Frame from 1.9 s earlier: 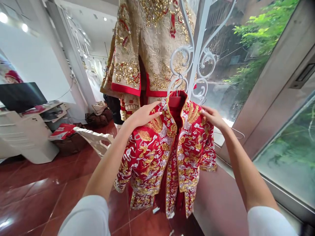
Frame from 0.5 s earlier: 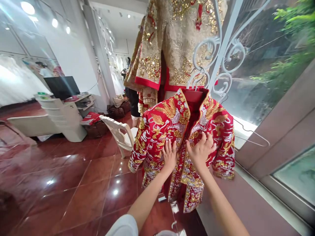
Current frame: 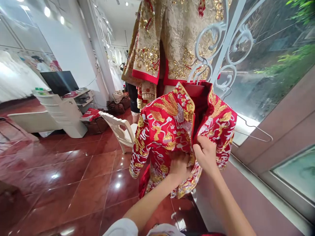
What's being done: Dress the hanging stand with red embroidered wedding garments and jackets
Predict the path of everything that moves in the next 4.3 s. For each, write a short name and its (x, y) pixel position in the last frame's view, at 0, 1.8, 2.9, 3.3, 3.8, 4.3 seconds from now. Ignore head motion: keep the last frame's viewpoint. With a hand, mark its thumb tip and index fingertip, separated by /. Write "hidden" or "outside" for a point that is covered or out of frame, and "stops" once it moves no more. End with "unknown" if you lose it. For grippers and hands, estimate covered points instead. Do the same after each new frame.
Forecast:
red embroidered jacket: (182, 134) (181, 125) stops
right hand: (195, 143)/(200, 147) (189, 192)/(189, 181) (185, 189)/(189, 182) (185, 187)/(188, 181) (186, 194)/(184, 203) (183, 192)/(183, 192)

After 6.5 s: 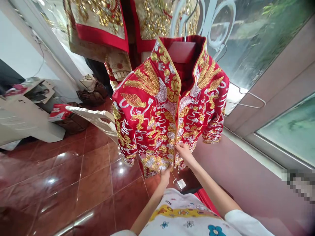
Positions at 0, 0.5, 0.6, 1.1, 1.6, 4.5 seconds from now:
red embroidered jacket: (170, 113) (170, 115) (169, 116) (171, 118) (175, 122) (158, 113)
right hand: (175, 145)/(180, 149) (181, 86)/(186, 89) (185, 80)/(188, 87) (221, 77)/(218, 79) (232, 80)/(219, 86) unknown

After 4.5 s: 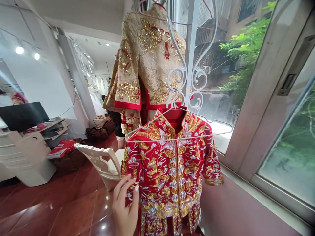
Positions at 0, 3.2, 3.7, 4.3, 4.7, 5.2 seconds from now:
red pleated skirt with gold embroidery: hidden hidden (208, 182) (185, 231) (171, 229) (163, 230)

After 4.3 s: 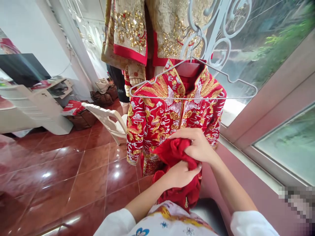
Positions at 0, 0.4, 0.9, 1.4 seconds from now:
red pleated skirt with gold embroidery: (180, 170) (169, 168) (162, 169) (155, 175)
left hand: (200, 165)/(201, 172) (162, 142)/(164, 143) unknown
right hand: (187, 146)/(168, 141) (175, 170)/(179, 161) (194, 158)/(190, 156) (171, 158)/(165, 157)

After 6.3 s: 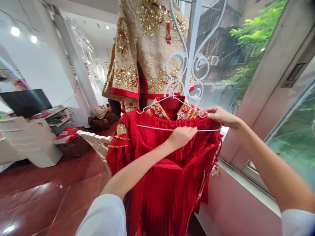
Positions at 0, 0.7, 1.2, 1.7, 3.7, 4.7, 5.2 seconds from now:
red pleated skirt with gold embroidery: (165, 167) (168, 158) (165, 169) (168, 175) (169, 199) (169, 176) (170, 177)
left hand: (194, 134)/(196, 129) (188, 132)/(191, 131) (189, 133)/(191, 131) (192, 135)/(193, 134) (159, 126)/(150, 136) (147, 97)/(147, 102) (150, 101)/(149, 108)
right hand: (203, 117)/(201, 117) (193, 100)/(195, 99) (212, 119)/(213, 114) (237, 127)/(225, 116) (159, 126)/(155, 125) (187, 104)/(191, 111) (188, 112)/(185, 112)

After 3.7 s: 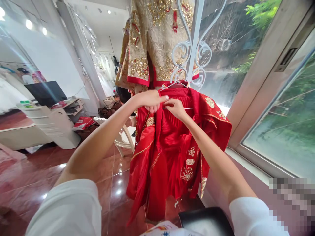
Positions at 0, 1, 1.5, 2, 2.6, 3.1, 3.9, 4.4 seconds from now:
red pleated skirt with gold embroidery: (173, 151) (173, 142) (174, 142) (176, 142) (174, 142) (170, 143) (173, 142) (177, 141)
left hand: (167, 102)/(161, 109) (158, 82)/(157, 86) (160, 85)/(159, 91) (142, 95)/(141, 95) (139, 112)/(138, 117) unknown
right hand: (166, 105)/(164, 104) (189, 88)/(193, 93) (189, 93)/(188, 95) (191, 90)/(192, 93) (164, 98)/(164, 102) (164, 92)/(168, 98) (197, 107)/(192, 108) (205, 76)/(204, 81)

